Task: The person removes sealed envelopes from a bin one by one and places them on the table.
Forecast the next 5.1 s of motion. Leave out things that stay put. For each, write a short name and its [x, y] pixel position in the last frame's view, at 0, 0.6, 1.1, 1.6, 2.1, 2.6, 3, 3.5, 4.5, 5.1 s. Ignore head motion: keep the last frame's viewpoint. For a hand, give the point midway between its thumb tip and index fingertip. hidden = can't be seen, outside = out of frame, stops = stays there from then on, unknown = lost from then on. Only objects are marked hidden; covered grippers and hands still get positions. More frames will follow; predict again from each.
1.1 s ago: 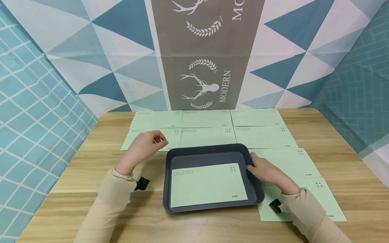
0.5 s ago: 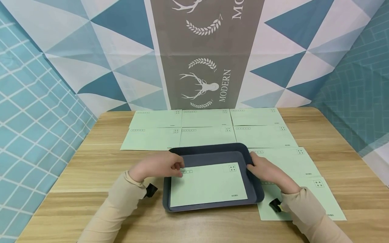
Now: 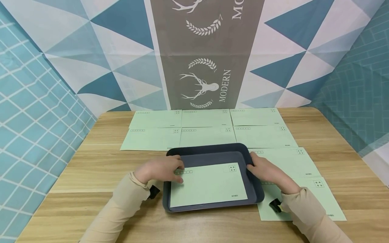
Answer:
light green envelope: [207, 184] [208, 186] [208, 186] [208, 186] [208, 186] [208, 186] [209, 186] [211, 192] [206, 167] [191, 146]
left hand: [179, 179] [180, 174] [179, 176] [180, 172] [183, 175] [180, 177] [180, 176] [184, 178] [174, 160] [165, 132]

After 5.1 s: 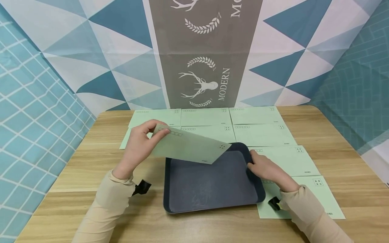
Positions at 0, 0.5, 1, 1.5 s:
light green envelope: [190, 145] [175, 134] [152, 132] [126, 148]
left hand: [164, 131] [148, 116] [113, 111] [91, 131]

